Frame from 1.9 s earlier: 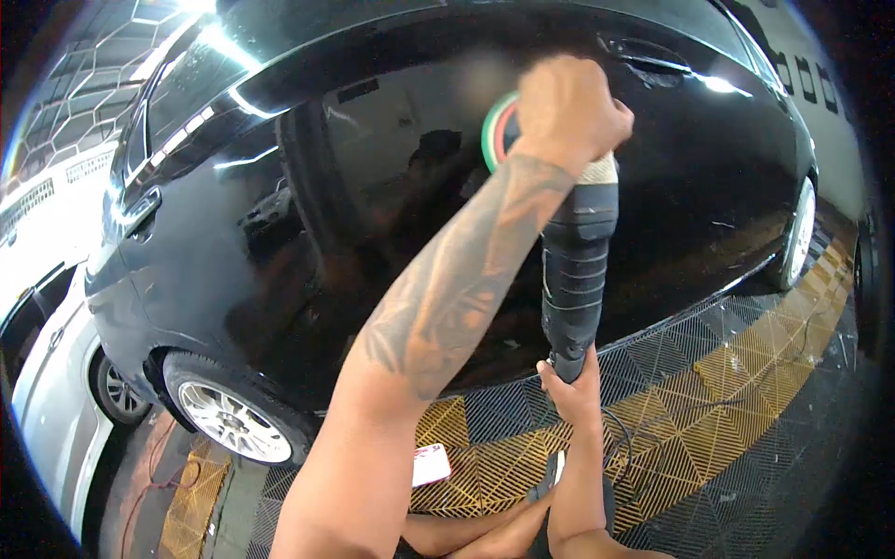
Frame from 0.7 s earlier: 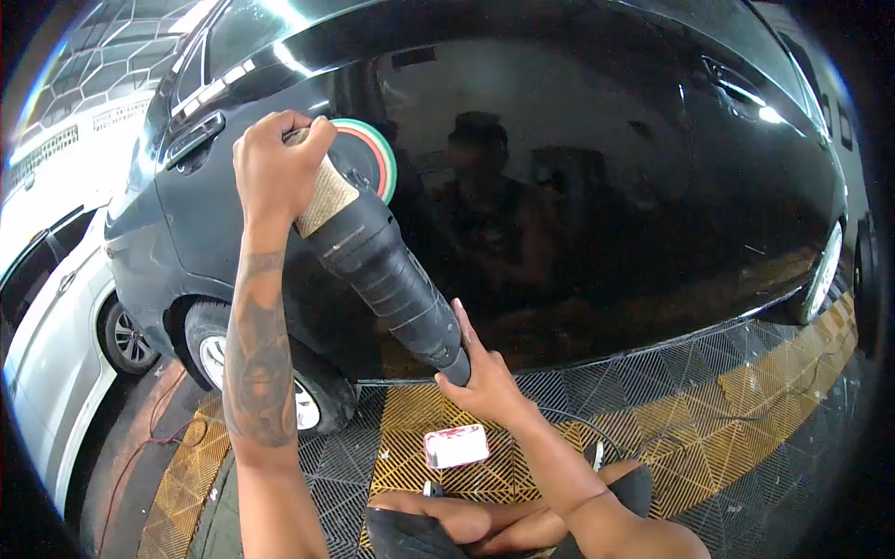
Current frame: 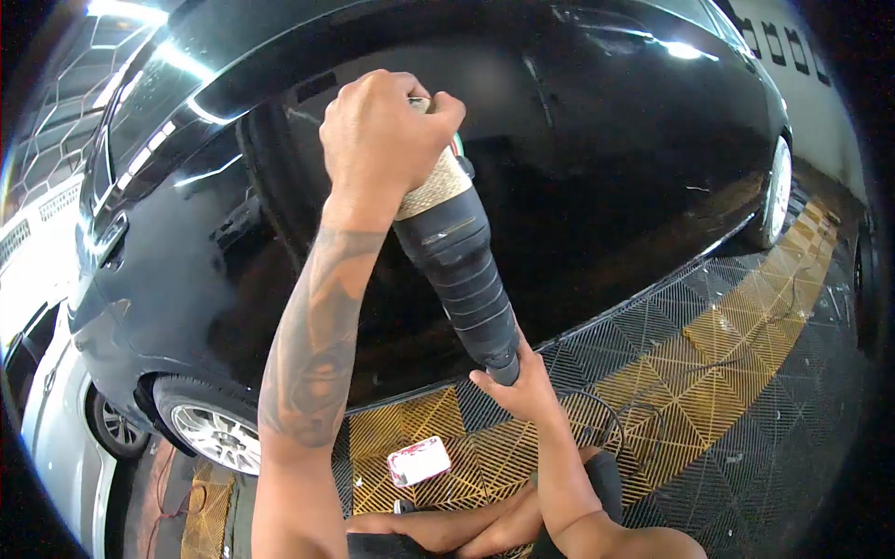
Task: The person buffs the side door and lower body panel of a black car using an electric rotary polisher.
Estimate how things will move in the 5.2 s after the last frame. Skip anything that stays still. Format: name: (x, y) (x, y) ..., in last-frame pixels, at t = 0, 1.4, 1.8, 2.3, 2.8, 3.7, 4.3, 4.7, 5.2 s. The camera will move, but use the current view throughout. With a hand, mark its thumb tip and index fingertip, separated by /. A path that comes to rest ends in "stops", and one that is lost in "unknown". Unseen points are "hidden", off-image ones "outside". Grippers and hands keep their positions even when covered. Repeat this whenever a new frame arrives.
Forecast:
black rotary polisher with green pad: (445, 235) (239, 325) (327, 324) (548, 269) (485, 297) (361, 359) (545, 267) (475, 312) (312, 378)
left hand: (444, 96)/(415, 102) (183, 236)/(176, 236) (277, 232)/(264, 234) (570, 169)/(547, 168) (480, 202)/(461, 203) (313, 287)/(303, 290) (611, 227)/(598, 223) (486, 256)/(470, 258) (247, 326)/(239, 329)
right hand: (475, 377)/(511, 302) (344, 418)/(345, 347) (401, 418)/(410, 376) (512, 386)/(524, 373) (487, 403)/(494, 385) (417, 435)/(428, 419) (509, 408)/(519, 390) (477, 425)/(490, 400) (393, 441)/(400, 423)

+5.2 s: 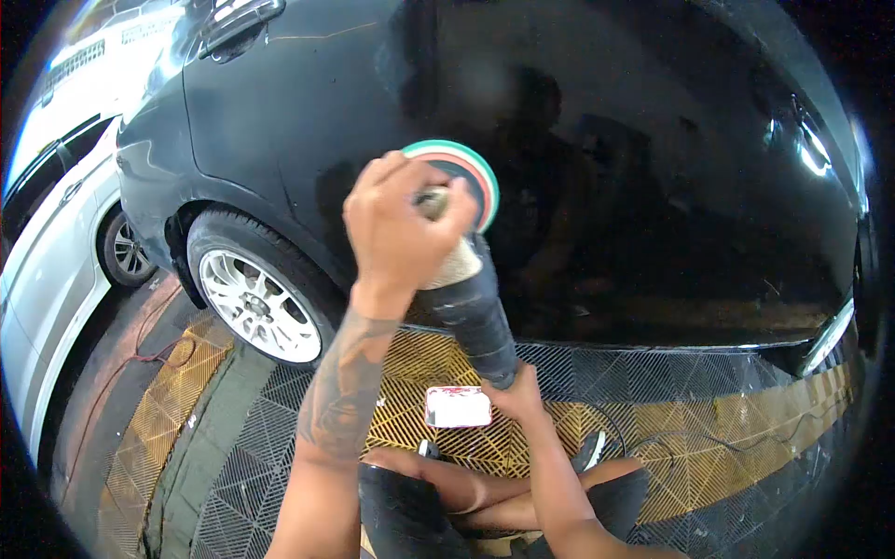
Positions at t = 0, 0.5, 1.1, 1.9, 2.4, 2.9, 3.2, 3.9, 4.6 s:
black rotary polisher with green pad: (459, 282) (356, 270) (539, 287) (543, 286) (389, 251) (570, 274) (683, 304) (586, 296) (362, 283)
left hand: (456, 184)/(437, 182) (310, 176)/(298, 184) (590, 194)/(574, 189) (597, 191)/(579, 184) (367, 140)/(351, 147) (640, 175)/(620, 166) (757, 241)/(744, 232) (649, 212)/(634, 207) (317, 203)/(307, 208)
right hand: (482, 383)/(493, 365) (431, 371)/(440, 346) (520, 395)/(530, 381) (519, 390)/(525, 377) (440, 370)/(452, 343) (535, 386)/(543, 370) (586, 390)/(593, 376) (535, 392)/(541, 381) (428, 377)/(439, 359)

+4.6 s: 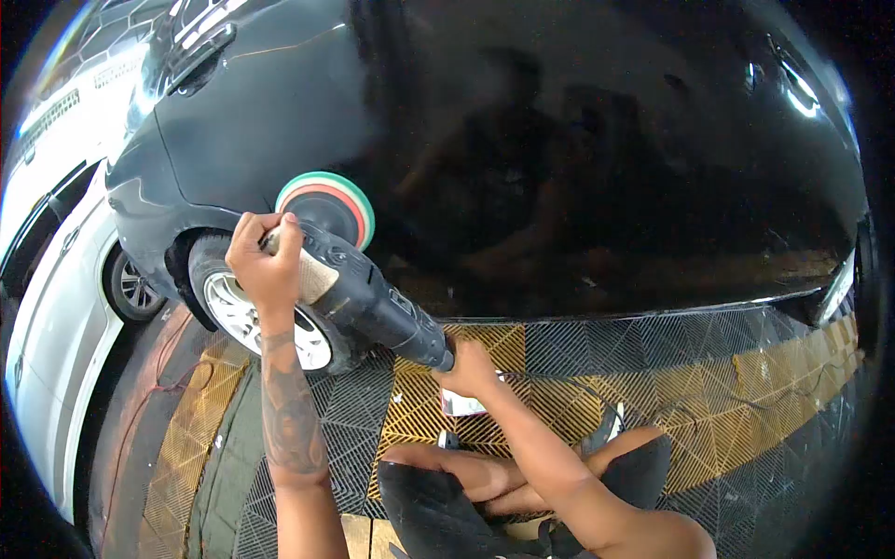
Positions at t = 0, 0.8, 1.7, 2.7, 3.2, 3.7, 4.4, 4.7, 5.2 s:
black rotary polisher with green pad: (352, 285) (652, 283) (521, 303) (639, 291) (703, 261) (646, 243) (368, 299) (347, 293) (408, 260)
left hand: (293, 216)/(285, 222) (740, 263)/(730, 255) (547, 262)/(528, 242) (718, 310)/(716, 293) (782, 262)/(777, 241) (713, 170)/(693, 142) (287, 263)/(282, 250) (261, 254)/(260, 245) (317, 187)/(310, 180)
right hand: (434, 369)/(444, 349) (568, 377)/(577, 362) (497, 392)/(504, 375) (534, 394)/(544, 376) (588, 369)/(600, 350) (574, 357)/(581, 339) (468, 372)/(475, 350) (465, 369)/(472, 343) (507, 363)/(517, 341)

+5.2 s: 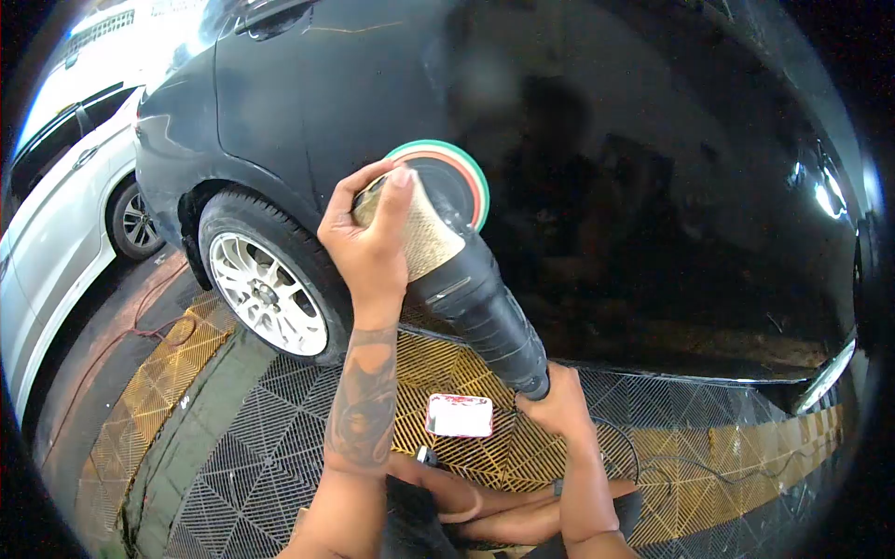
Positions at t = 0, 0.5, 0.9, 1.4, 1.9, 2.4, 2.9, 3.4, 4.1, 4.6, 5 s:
black rotary polisher with green pad: (456, 274) (390, 287) (523, 272) (559, 284) (381, 275) (550, 292) (655, 319) (465, 282) (605, 299) (732, 325) (661, 284)
left hand: (395, 174)/(384, 165) (309, 216)/(307, 206) (521, 158)/(502, 143) (609, 193)/(593, 168) (325, 187)/(322, 175) (595, 199)/(580, 179) (737, 263)/(724, 238) (451, 181)/(439, 163) (671, 216)/(657, 195) (802, 307)/(796, 283) (728, 207)/(710, 182)
right hand: (517, 395)/(529, 376) (485, 394)/(490, 372) (537, 397)/(547, 378) (525, 401)/(536, 391) (446, 385)/(459, 369) (530, 405)/(542, 389) (565, 411)/(586, 397) (487, 394)/(499, 378) (562, 405)/(573, 391) (619, 412)/(633, 397) (578, 398)/(590, 383)

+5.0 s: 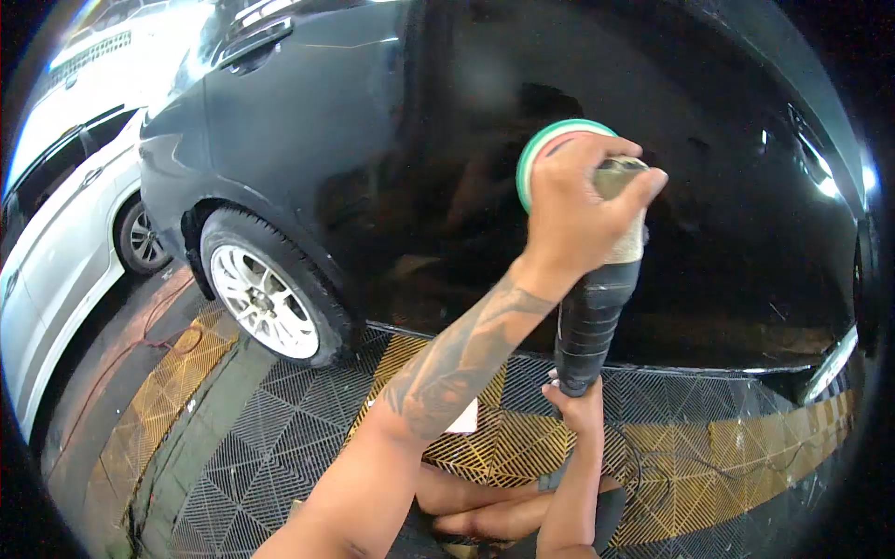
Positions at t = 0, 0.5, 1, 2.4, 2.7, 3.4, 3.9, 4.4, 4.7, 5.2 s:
black rotary polisher with green pad: (607, 268) (391, 270) (382, 268) (511, 256) (395, 241) (704, 294) (660, 249) (406, 197) (450, 159) (722, 234)
left hand: (650, 179)/(628, 157) (329, 193)/(325, 183) (327, 191)/(325, 183) (527, 150)/(515, 135) (352, 142)/(354, 134) (773, 243)/(758, 209) (729, 168)/(702, 137) (383, 71)/(373, 71) (437, 18)/(424, 22) (784, 151)/(757, 124)
right hand: (544, 389)/(557, 375) (466, 373)/(477, 359) (453, 380)/(463, 361) (497, 375)/(510, 365) (450, 361)/(461, 340) (592, 391)/(604, 378) (572, 376)/(585, 364) (449, 346)/(471, 314) (471, 333)/(529, 268) (656, 361)/(677, 330)

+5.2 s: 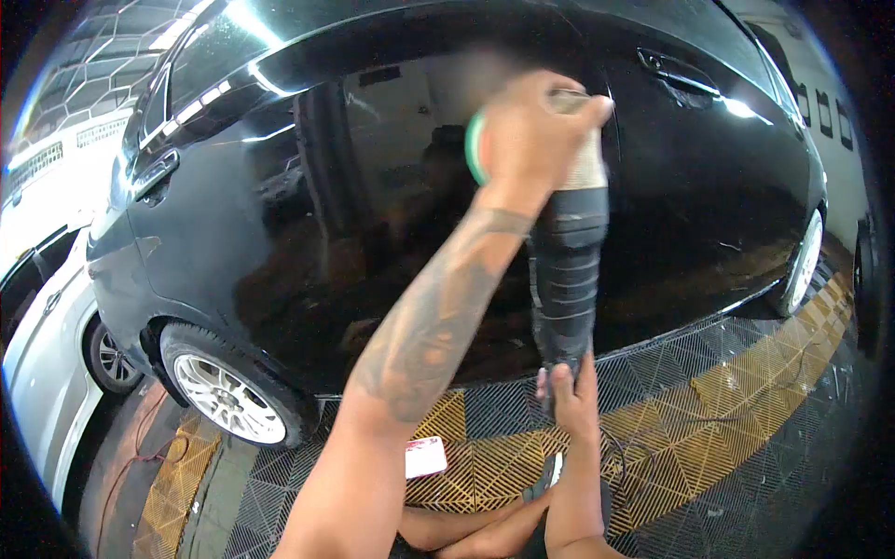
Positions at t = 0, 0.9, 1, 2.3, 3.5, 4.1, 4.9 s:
black rotary polisher with green pad: (571, 221) (285, 217) (251, 242) (602, 273) (302, 323) (608, 310) (408, 351)
left hand: (602, 106)/(568, 94) (248, 105)/(249, 101) (203, 142)/(207, 139) (652, 196)/(628, 168) (241, 257)/(243, 243) (653, 243)/(641, 222) (385, 304)/(379, 287)
right hand: (553, 362)/(578, 322) (350, 357)/(390, 285) (324, 367)/(356, 288) (551, 393)/(567, 385) (391, 413)/(402, 381) (543, 412)/(555, 396) (432, 429)/(439, 421)

